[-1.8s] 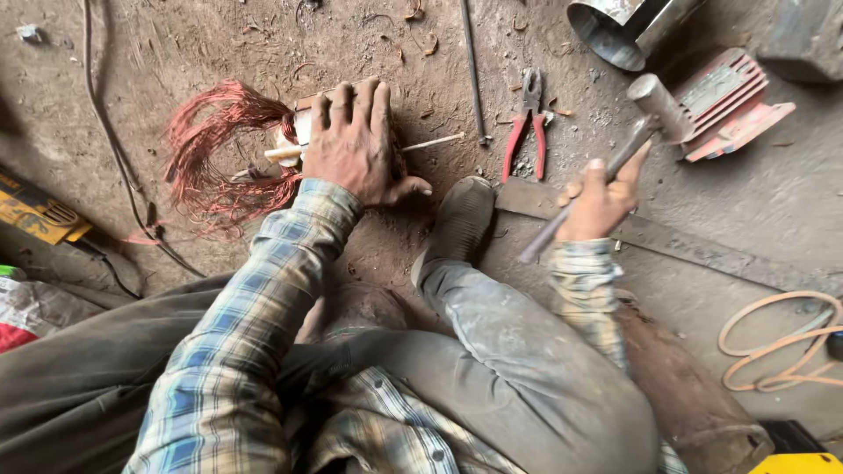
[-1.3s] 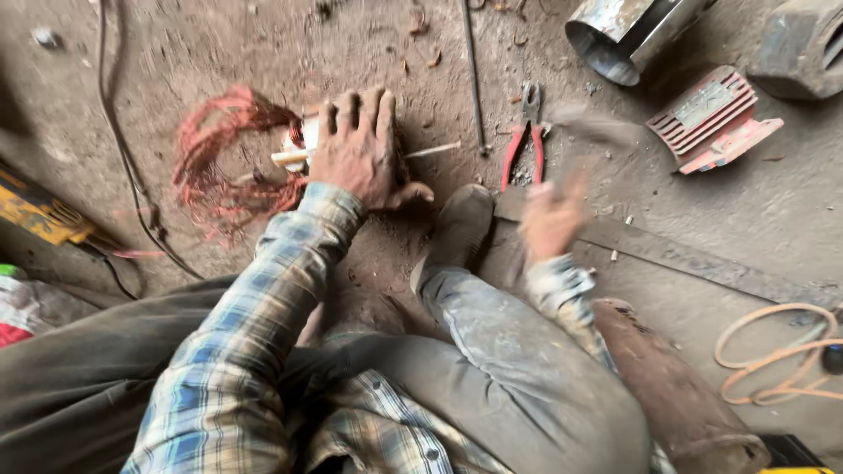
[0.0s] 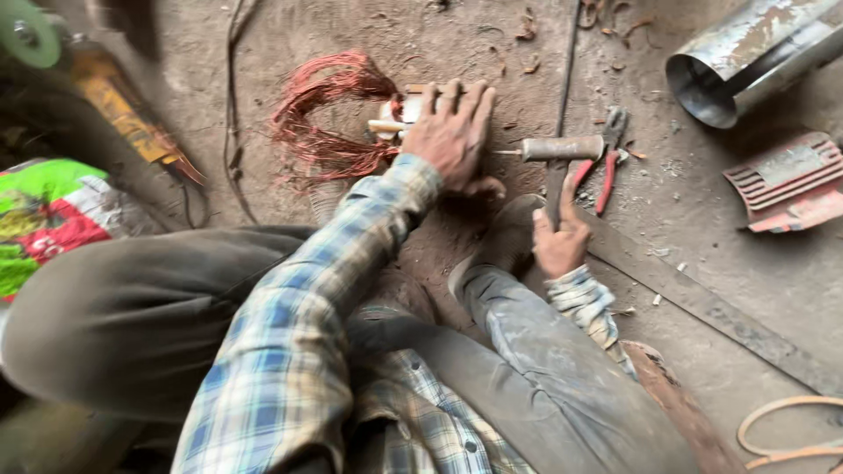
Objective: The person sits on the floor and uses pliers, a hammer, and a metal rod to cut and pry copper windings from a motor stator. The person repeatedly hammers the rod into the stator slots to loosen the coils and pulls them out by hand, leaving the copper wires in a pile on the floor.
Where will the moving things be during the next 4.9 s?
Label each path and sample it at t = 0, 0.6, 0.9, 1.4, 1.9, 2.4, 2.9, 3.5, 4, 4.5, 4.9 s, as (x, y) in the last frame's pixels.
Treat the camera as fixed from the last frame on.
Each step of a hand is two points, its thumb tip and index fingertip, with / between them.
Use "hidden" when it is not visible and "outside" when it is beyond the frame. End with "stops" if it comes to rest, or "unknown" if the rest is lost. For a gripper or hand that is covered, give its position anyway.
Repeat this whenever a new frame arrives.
metal hammer: (558, 174) (579, 234) (553, 249) stops
red-handled pliers: (606, 155) (606, 155) (606, 155) (606, 155) (606, 155) (606, 155) (613, 126) (598, 129) (665, 180) (498, 204) (491, 188)
motor stator: (432, 129) (438, 118) (438, 118) (436, 115) (437, 120) (426, 115) (425, 96) (438, 102) (395, 131) stops
copper wire bundle: (332, 150) (332, 150) (352, 130) (354, 131) (347, 126) (329, 110) (280, 108) stops
short thin metal rod: (507, 153) (507, 153) (507, 153) (502, 139) (488, 146) (481, 146) (473, 133) stops
left hand: (501, 195)/(482, 88) (331, 140)/(317, 91) (338, 132)/(332, 121) (353, 134)/(322, 141) (331, 110)/(325, 120) (311, 95)/(326, 80) (381, 133)/(415, 89) (401, 153)/(419, 96) (467, 212)/(492, 85) (466, 249)/(474, 203) (480, 235)/(486, 194)
right hand: (541, 211)/(571, 175) (590, 230)/(612, 206) (496, 141)/(494, 106) (491, 132)/(489, 128) (479, 142)/(484, 139) (480, 148)/(484, 142) (570, 154)/(626, 125) (604, 138)/(633, 118) (656, 211)/(673, 156) (482, 273)/(485, 228) (469, 251)/(481, 203)

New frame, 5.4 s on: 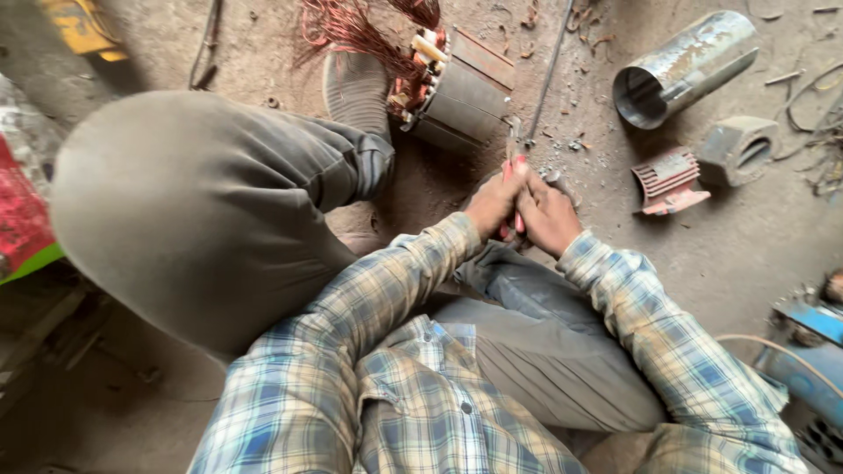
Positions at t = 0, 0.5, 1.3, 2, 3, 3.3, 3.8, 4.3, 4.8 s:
metal hammer: (526, 228) (526, 228) (569, 194) (505, 143) (508, 157) (517, 122) (524, 142) (595, 162) (606, 173)
red-handled pliers: (514, 165) (494, 156) (508, 161) (518, 185) (516, 193) (523, 188) (527, 202) (518, 200) (539, 141)
short thin metal rod: (506, 121) (497, 107) (511, 115) hidden hidden (517, 139) (525, 158) (534, 141) hidden
left hand: (521, 167)/(525, 192) (513, 198)/(485, 157) (513, 209)/(493, 189) (526, 211)/(491, 187) (525, 221)/(496, 195) (527, 225)/(502, 202) (524, 236)/(503, 211) (504, 241)/(505, 193) (529, 140)/(538, 130)
right hand: (519, 190)/(515, 166) (564, 204)/(559, 175) (557, 218)/(575, 205) (557, 147)/(516, 114) (552, 156)/(509, 135) (559, 161)/(520, 132) (570, 176)/(534, 147) (611, 199)/(613, 161) (629, 206)/(609, 179)

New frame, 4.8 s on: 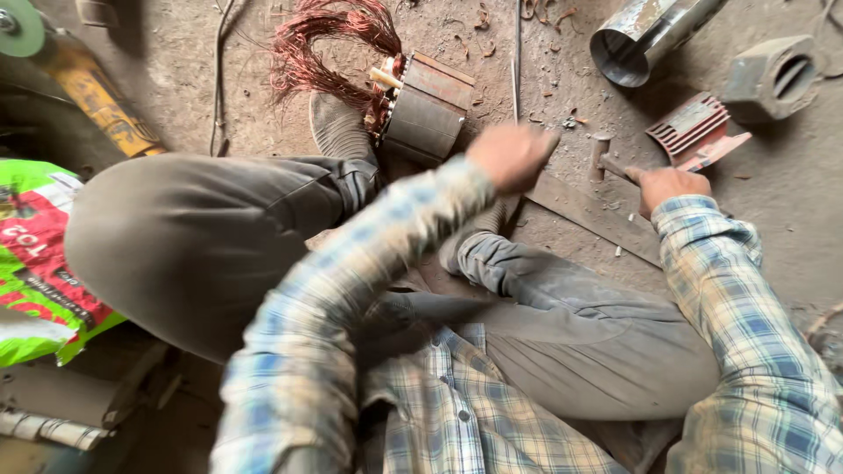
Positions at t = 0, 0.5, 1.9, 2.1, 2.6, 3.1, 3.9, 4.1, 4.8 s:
red-handled pliers: (543, 149) (467, 155) stops
motor stator: (424, 108) (424, 108) (409, 81) (404, 105) stops
copper wire bundle: (329, 82) (323, 55) outside outside (718, 50) (670, 34) (586, 63) (606, 133) (579, 136)
left hand: (532, 149)/(539, 138) (379, 104)/(360, 89) outside outside (624, 53)/outside (597, 61)/(631, 17) (573, 65)/(542, 79) (583, 120)/(552, 113) (527, 121)/(515, 100)
right hand: (652, 197)/(627, 174) (531, 139)/(546, 76) (393, 98)/(411, 22) outside (682, 51)/(732, 25) (644, 58)/(674, 38) (786, 137)/outside (622, 129)/(637, 67) (594, 143)/(592, 127)

